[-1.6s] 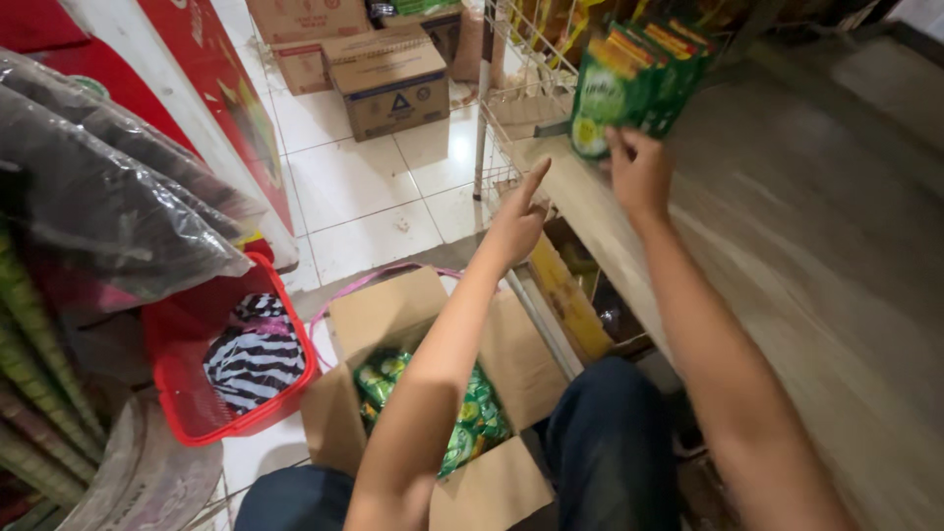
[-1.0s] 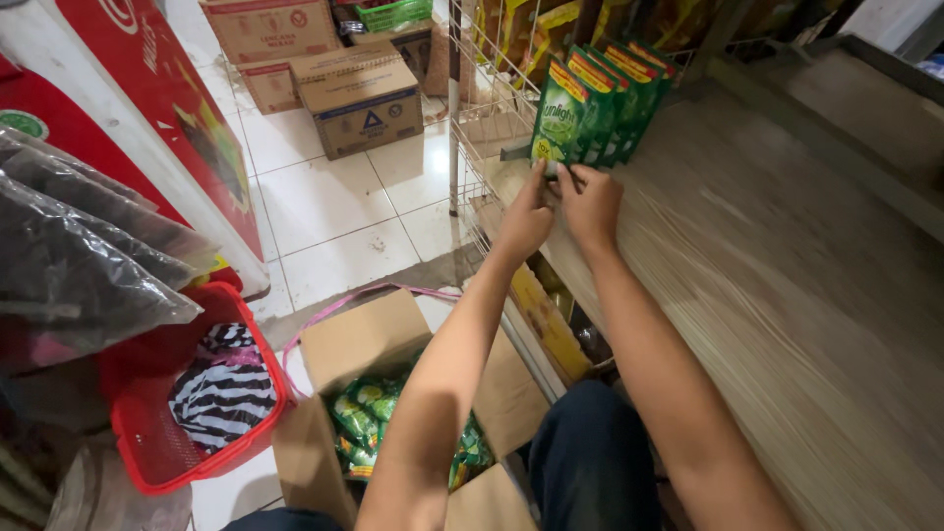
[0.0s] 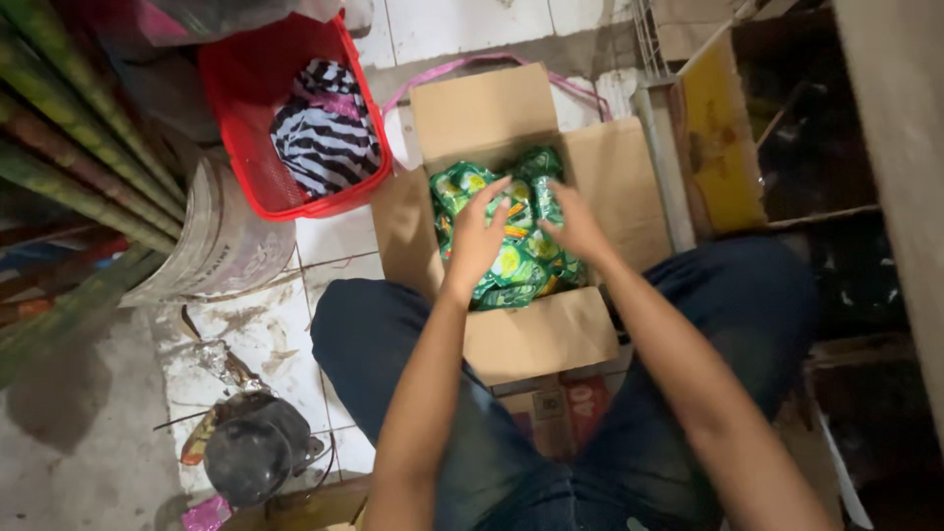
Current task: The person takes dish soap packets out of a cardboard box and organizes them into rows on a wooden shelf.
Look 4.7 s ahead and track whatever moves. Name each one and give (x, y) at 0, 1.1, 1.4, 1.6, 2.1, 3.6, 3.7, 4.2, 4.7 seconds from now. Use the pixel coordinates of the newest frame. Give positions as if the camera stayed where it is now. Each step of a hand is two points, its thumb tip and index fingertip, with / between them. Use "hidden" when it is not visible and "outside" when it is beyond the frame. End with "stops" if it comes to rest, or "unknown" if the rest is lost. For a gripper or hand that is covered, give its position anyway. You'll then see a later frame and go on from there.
green Sunlight dish soap packet: hidden (520, 211) (509, 182) (483, 169) (472, 158) (542, 181) (544, 182) (534, 182) (523, 174)
green Sunlight dish soap packet: hidden hidden hidden hidden hidden (586, 199) (589, 197) (584, 195) (619, 165)
left hand: (505, 199)/(506, 175) (506, 175)/(513, 169) (510, 177)/(515, 168) (489, 156)/(488, 147) (475, 148)/(479, 144) (550, 180)/(564, 180) (554, 185)/(566, 184) (551, 184)/(560, 179) (545, 169)/(554, 166)
right hand: (536, 221)/(546, 181) (540, 180)/(539, 185) (562, 134)/(549, 127) (519, 235)/(503, 214) (509, 227)/(505, 224) (629, 159)/(622, 145) (633, 153)/(627, 145) (631, 146)/(616, 147) (678, 126)/(659, 128)

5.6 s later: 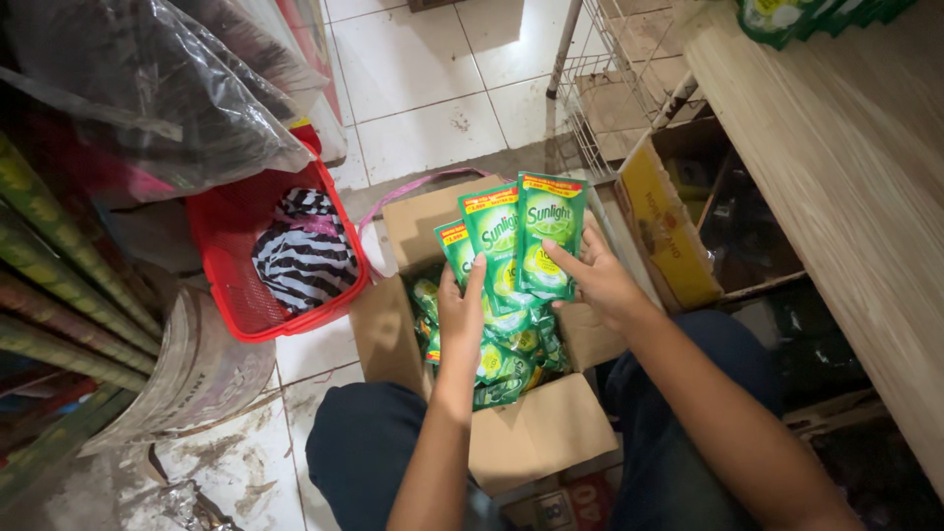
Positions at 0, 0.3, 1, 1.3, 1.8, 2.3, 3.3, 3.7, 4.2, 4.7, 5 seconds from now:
green Sunlight dish soap packet: (460, 265) (457, 261) (449, 272) (458, 274) (466, 268) (461, 263) (554, 233) (677, 208) (748, 221) (751, 166) (768, 170)
green Sunlight dish soap packet: (497, 248) (488, 239) (497, 275) (491, 271) (486, 258) (480, 241) (709, 257) outside outside outside outside
green Sunlight dish soap packet: (549, 236) (547, 229) (581, 244) (547, 246) (532, 224) (529, 221) outside outside outside outside outside
left hand: (481, 259)/(483, 250) (498, 264)/(483, 244) (488, 264)/(468, 246) (502, 267)/(486, 251) (512, 275)/(487, 246) (500, 272)/(467, 243) (581, 254)/(557, 216) (695, 233)/(667, 189) (756, 250)/(733, 206) (764, 202)/(727, 155) (743, 171)/(720, 139)
right hand: (547, 247)/(553, 216) (542, 266)/(558, 211) (560, 277)/(568, 213) (539, 294)/(539, 235) (552, 273)/(548, 225) (544, 282)/(558, 213) (883, 87)/(889, 69) outside (896, 45)/(895, 60) outside/(892, 107) outside

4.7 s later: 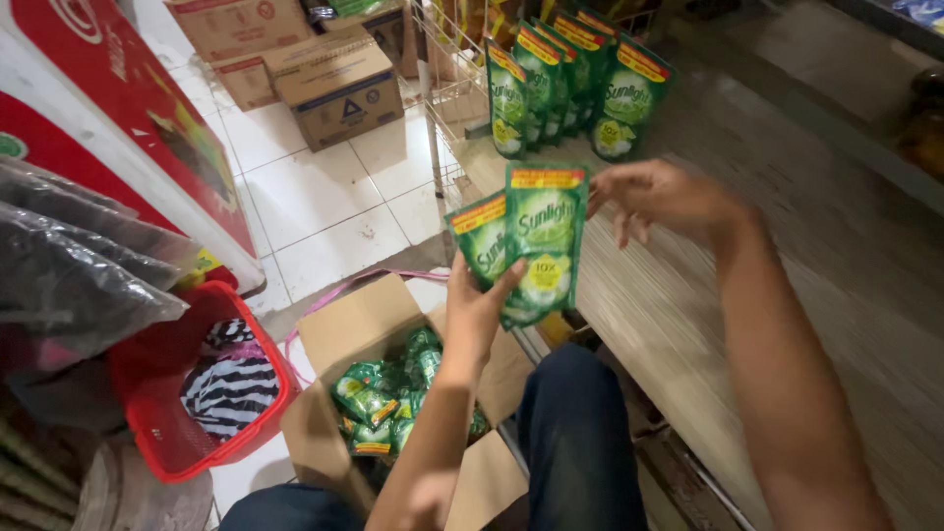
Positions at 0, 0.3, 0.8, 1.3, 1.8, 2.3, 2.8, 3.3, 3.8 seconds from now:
green Sunlight dish soap packet: (484, 248) (492, 248) (523, 275) (540, 278) (540, 213) (586, 113) (589, 108) (580, 109) hidden
green Sunlight dish soap packet: (544, 239) (584, 169) (614, 122) (609, 110) (624, 78) (624, 78) (624, 78) hidden hidden
left hand: (522, 265)/(499, 239) (499, 248)/(488, 229) (527, 276)/(520, 255) (542, 278)/(537, 256) (547, 214)/(535, 186) (573, 190)/(549, 126) (581, 192)/(557, 130) (559, 212)/(546, 167) (399, 373)/(394, 352)
right hand: (608, 187)/(593, 190) (605, 151)/(602, 163) (600, 163)/(617, 157) (612, 154)/(613, 161) (582, 208)/(573, 192) (589, 139)/(588, 148) (588, 147)/(598, 156) (558, 151)/(583, 155) (420, 348)/(420, 341)

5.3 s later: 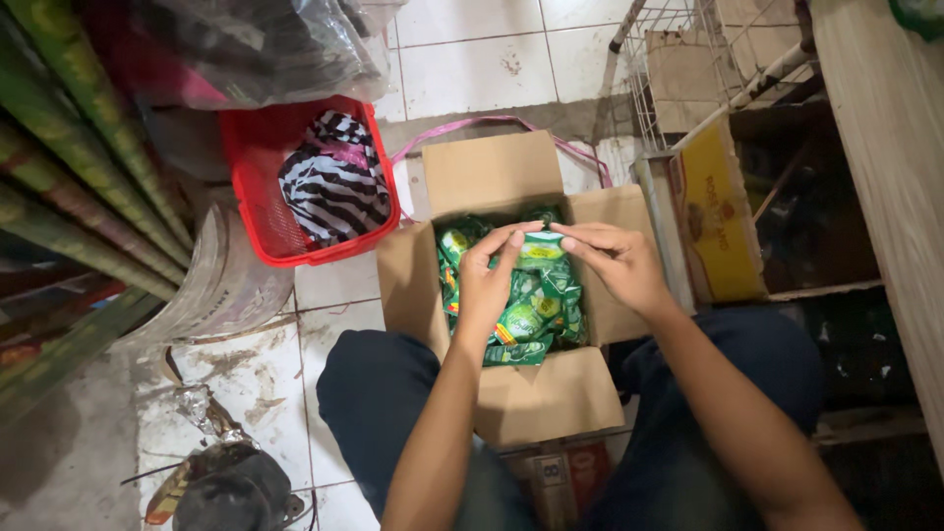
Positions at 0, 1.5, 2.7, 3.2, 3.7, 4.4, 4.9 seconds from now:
green Sunlight dish soap packet: (537, 248) (523, 262) (462, 212) (533, 241) (512, 232) (520, 216) (525, 216)
green Sunlight dish soap packet: hidden hidden hidden (589, 272) (566, 235) (575, 220) (579, 219)
left hand: (521, 233)/(536, 225) (524, 252)/(526, 239) (433, 212)/(453, 216) (523, 237)/(535, 238) (531, 247)/(525, 235) (528, 249)/(514, 217) (527, 251)/(508, 213)
right hand: (567, 247)/(557, 230) (566, 246)/(563, 227) (535, 282)/(509, 269) (628, 244)/(622, 228) (622, 211)/(598, 214) (574, 261)/(570, 242) (588, 270)/(586, 212)

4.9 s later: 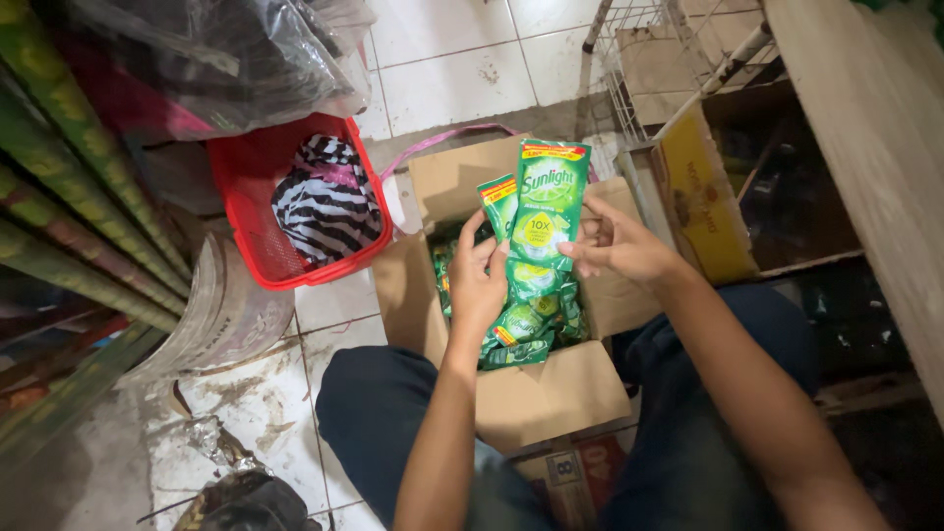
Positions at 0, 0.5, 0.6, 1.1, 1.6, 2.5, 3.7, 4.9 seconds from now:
green Sunlight dish soap packet: (500, 209) (509, 206) (518, 211) (598, 168) (734, 165) (826, 120) outside hidden
green Sunlight dish soap packet: (547, 204) (547, 238) (558, 247) (877, 111) outside outside hidden hidden
left hand: (506, 243)/(485, 209) (506, 231)/(514, 216) (507, 230)/(517, 219) (560, 178)/(576, 160) (704, 158)/(721, 143) (797, 108)/(806, 93) (758, 205)/(782, 139) (521, 265)/(519, 261)
right hand: (566, 254)/(559, 200) (575, 232)/(560, 220) (583, 241)/(569, 232) (902, 115)/(891, 127) (928, 66)/outside (893, 128)/(875, 105) outside (556, 316)/(535, 292)

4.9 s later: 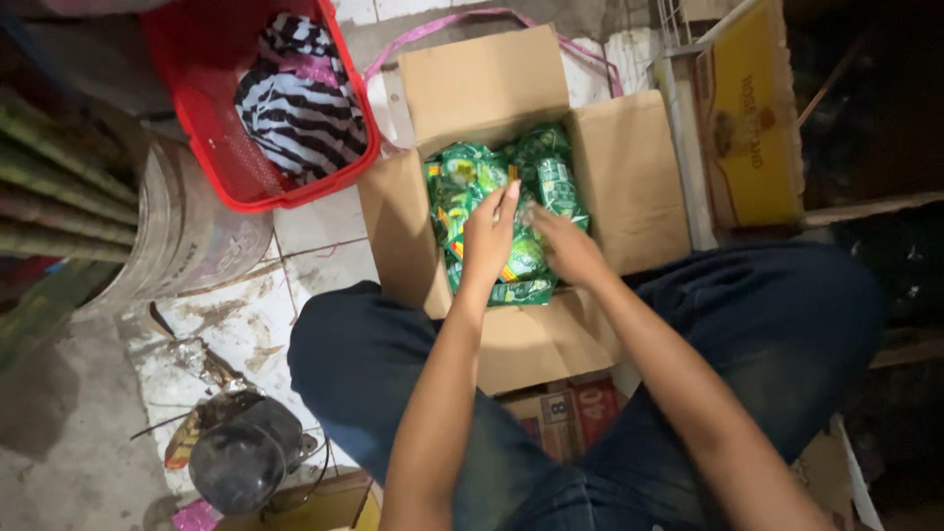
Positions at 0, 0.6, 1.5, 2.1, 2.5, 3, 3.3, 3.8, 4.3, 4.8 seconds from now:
green Sunlight dish soap packet: hidden hidden (543, 164) (526, 186) (524, 185) (518, 190) (526, 178) (543, 170) (530, 167) (492, 146)
left hand: (515, 190)/(513, 184) (513, 188)/(495, 170) (522, 166)/(528, 163) (526, 167)/(523, 163) (517, 161)/(518, 157) (501, 155)/(506, 149) (494, 149)/(504, 139) (512, 166)/(515, 160) (504, 163)/(519, 157) (471, 157)/(485, 147)
right hand: (547, 246)/(526, 218) (534, 236)/(531, 221) (572, 141)/(566, 132) (543, 173)/(539, 159) (543, 171)/(542, 163) (540, 175)/(540, 166) (551, 166)/(542, 168) (579, 149)/(565, 155) (570, 175)/(553, 171) (551, 235)/(540, 212)

